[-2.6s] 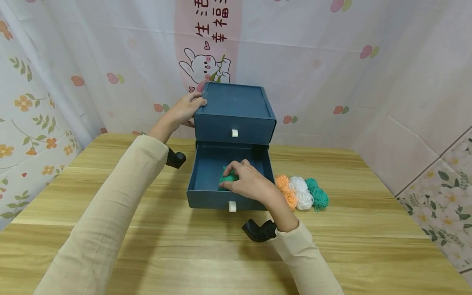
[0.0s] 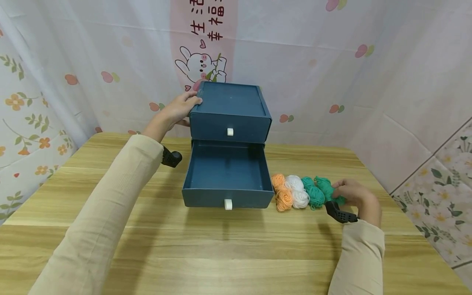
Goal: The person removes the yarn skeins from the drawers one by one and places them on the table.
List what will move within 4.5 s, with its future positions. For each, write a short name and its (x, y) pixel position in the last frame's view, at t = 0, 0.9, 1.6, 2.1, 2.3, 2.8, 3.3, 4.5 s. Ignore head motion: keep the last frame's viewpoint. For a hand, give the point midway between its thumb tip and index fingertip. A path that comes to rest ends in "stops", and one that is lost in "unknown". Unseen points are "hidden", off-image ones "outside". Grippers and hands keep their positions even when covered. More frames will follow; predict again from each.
blue drawer with white knob: (227, 178) (227, 178) (227, 178) (227, 178) (227, 178) (227, 177) (226, 173) (227, 160)
right hand: (337, 192) (337, 173) (265, 190) (234, 219) (233, 217) (236, 213) (234, 208) (231, 169)

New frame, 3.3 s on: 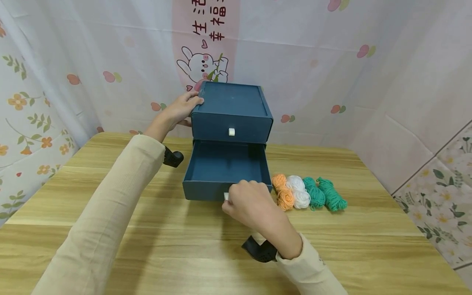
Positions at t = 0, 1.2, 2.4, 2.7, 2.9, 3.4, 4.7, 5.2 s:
blue drawer with white knob: (228, 173) (229, 160) (229, 152) stops
blue drawer with white knob: hidden hidden (226, 170) (226, 170) (226, 170) (226, 171) (225, 191) (224, 200)
right hand: (236, 208) (232, 169) (230, 175) (229, 181) (230, 180) (231, 183) (232, 220) (233, 234)

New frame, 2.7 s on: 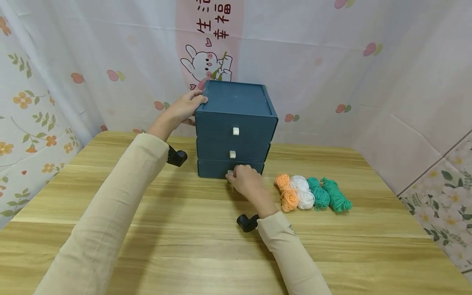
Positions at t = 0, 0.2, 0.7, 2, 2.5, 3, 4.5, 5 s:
blue drawer with white knob: (230, 170) (230, 170) (230, 171) (229, 190) (228, 200) stops
coral yarn skein: hidden hidden hidden (228, 185) (228, 185) (228, 185) (232, 193) (258, 176)
right hand: (233, 181) (234, 180) (234, 183) (236, 221) (237, 234) (233, 212) (235, 188) (260, 166)

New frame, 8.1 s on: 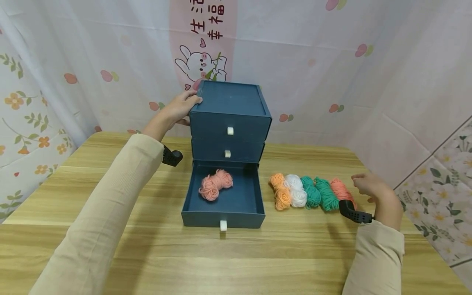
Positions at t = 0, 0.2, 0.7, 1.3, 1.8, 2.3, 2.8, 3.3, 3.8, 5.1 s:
pale pink yarn skein: (215, 184) (215, 184) (215, 184) (215, 184) (212, 188) (222, 198) (224, 196) (235, 179) (276, 159) (364, 189)
right hand: (356, 179) (351, 164) (298, 157) (220, 185) (218, 192) (228, 196) (231, 192) (241, 177) (283, 157) (370, 188)

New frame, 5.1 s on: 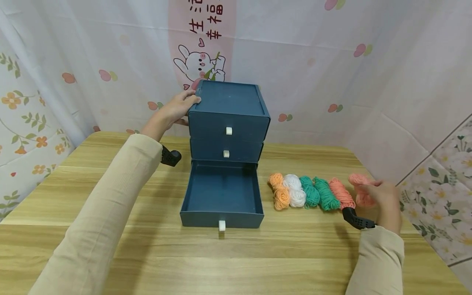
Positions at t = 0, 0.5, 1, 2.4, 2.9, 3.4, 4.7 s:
blue drawer with white knob: (223, 198) (223, 198) (223, 198) (223, 198) (222, 198) (223, 198) (223, 187)
right hand: (369, 188) (359, 195) (363, 177) (238, 231) (229, 238) (227, 235) (226, 215)

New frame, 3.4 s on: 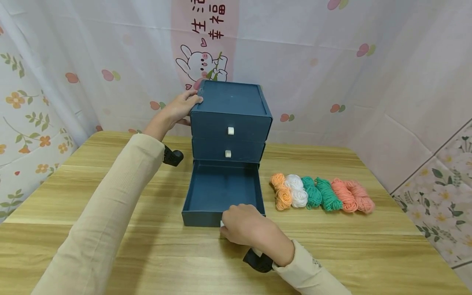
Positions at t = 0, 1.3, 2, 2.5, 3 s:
blue drawer with white knob: (224, 197) (224, 187) (225, 180) (226, 172) (226, 170)
right hand: (229, 235) (228, 215) (230, 199) (230, 185) (229, 180)

